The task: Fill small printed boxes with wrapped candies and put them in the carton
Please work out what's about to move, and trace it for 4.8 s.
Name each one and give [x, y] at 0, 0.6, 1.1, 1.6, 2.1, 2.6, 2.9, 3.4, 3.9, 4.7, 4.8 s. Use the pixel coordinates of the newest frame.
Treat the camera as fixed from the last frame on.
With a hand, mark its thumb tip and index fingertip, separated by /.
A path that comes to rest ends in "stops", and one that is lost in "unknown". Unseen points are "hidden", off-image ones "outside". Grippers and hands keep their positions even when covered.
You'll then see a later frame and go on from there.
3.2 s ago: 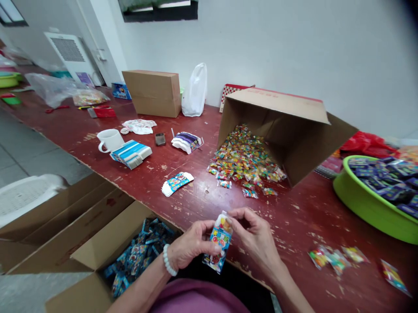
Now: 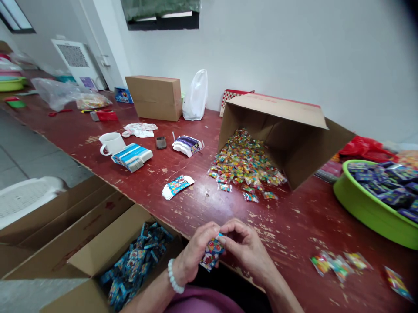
small blue printed box: [213, 250] [214, 247] [215, 245] [213, 244] [214, 245] [210, 248] [209, 237] [190, 242] hidden hidden hidden
left hand: [219, 227]/[220, 237] [216, 221]/[220, 239] [217, 224]/[215, 241] [217, 225]/[214, 241] [217, 225]/[216, 241] [214, 222]/[220, 235] [208, 215]/[213, 218] [193, 226]/[198, 223] [134, 200]/[135, 191] [173, 192]/[170, 189] [172, 190]/[170, 191]
right hand: [218, 237]/[219, 237] [220, 228]/[217, 232] [220, 229]/[217, 233] [220, 228]/[217, 234] [221, 229]/[218, 235] [218, 237]/[212, 233] [205, 257]/[213, 217] [191, 261]/[199, 219] [203, 225]/[208, 209] [205, 217]/[208, 208] [205, 212]/[209, 204]

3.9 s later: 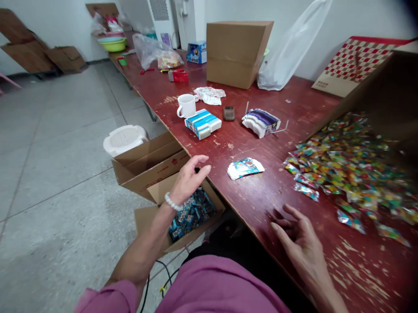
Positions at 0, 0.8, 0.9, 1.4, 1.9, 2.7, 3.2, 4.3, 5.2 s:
small blue printed box: [246, 168] [248, 169] [250, 172] [282, 196] [303, 215] [308, 213] [306, 218] [304, 237] [307, 242]
left hand: [211, 168]/[210, 158] [242, 171]/[238, 165] [242, 168]/[239, 168] [278, 198]/[271, 196] [307, 240]/[306, 238] [317, 222]/[302, 202] [318, 219]/[303, 192] [310, 205]/[314, 214] [321, 210]/[327, 222]
right hand: [276, 222]/[284, 207] [279, 214]/[281, 204] [281, 209]/[283, 201] [294, 195]/[287, 194] [333, 213]/[310, 199] [319, 206]/[307, 197] [318, 211]/[313, 196] [339, 227]/[327, 233] [334, 226]/[318, 223]

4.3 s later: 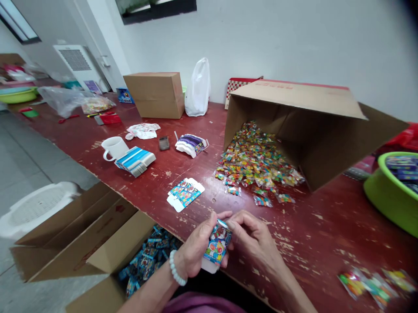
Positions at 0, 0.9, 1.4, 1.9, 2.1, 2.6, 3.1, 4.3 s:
small blue printed box: [217, 243] [220, 247] [220, 250] [223, 244] [223, 243] [223, 247] [224, 235] [225, 238]
wrapped colorful candy: [285, 198] [285, 198] [285, 198] [285, 198] [285, 198] [285, 198] [285, 198] [249, 229]
left hand: [215, 212]/[230, 215] [220, 214]/[237, 219] [223, 217]/[238, 218] unknown
right hand: [228, 224]/[228, 231] [228, 224]/[223, 225] [229, 230]/[225, 233] [233, 225]/[230, 233] [234, 225]/[228, 227] [232, 226]/[226, 228] [249, 211]/[243, 201] [250, 233]/[248, 222]

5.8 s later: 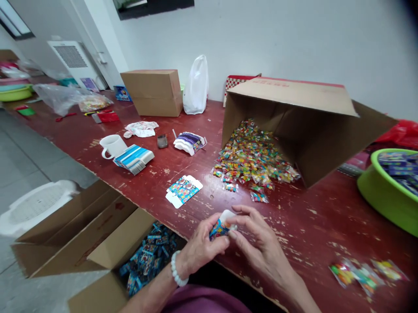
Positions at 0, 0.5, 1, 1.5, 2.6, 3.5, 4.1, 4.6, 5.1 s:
small blue printed box: [221, 226] [221, 228] [215, 237] [219, 242] [215, 244] [169, 242] hidden hidden hidden
small blue printed box: [185, 191] [185, 191] [185, 191] [185, 191] [185, 191] [185, 191] [186, 192] [178, 216] [174, 225]
left hand: [230, 242]/[235, 228] [228, 242]/[235, 227] [216, 213]/[225, 220] [221, 218]/[227, 216] [216, 215]/[230, 217] [169, 223]/[176, 220] [181, 201]/[178, 188] [179, 217]/[188, 213] [180, 242]/[195, 231]
right hand: [234, 231]/[229, 224] [235, 228]/[227, 230] [234, 228]/[231, 223] [230, 230]/[227, 233] [221, 228]/[224, 232] [186, 255]/[190, 214] [193, 192]/[200, 185] [193, 194]/[196, 194] unknown

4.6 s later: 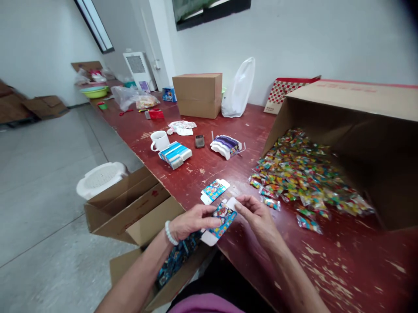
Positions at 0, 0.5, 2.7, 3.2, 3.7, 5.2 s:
small blue printed box: [221, 221] [227, 234] hidden hidden [213, 260] [242, 295]
left hand: [222, 222]/[227, 219] [229, 251]/[239, 242] unknown

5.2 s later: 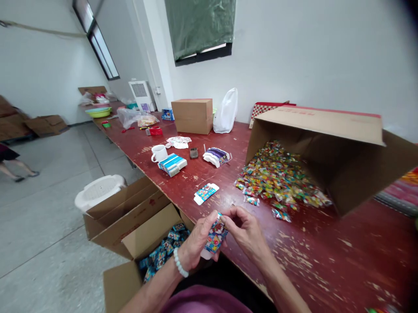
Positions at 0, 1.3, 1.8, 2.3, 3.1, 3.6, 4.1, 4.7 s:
small blue printed box: [216, 236] [217, 233] [211, 217] [221, 237] [221, 236] [215, 230] [217, 238] [216, 243]
wrapped colorful candy: [251, 200] [250, 198] [244, 211] [230, 219] hidden hidden hidden hidden
left hand: [216, 212]/[228, 234] [223, 229]/[216, 216] [212, 212]/[203, 208] [224, 242]/[223, 224] [225, 246]/[232, 228] [215, 211]/[225, 213] [218, 215]/[223, 223] [218, 216]/[228, 222]
right hand: [222, 216]/[221, 221] [253, 200]/[251, 196] [245, 210]/[241, 208] [234, 222]/[233, 209] [231, 224]/[227, 223] [229, 219]/[226, 208] [221, 224]/[220, 228] [220, 227]/[220, 228]

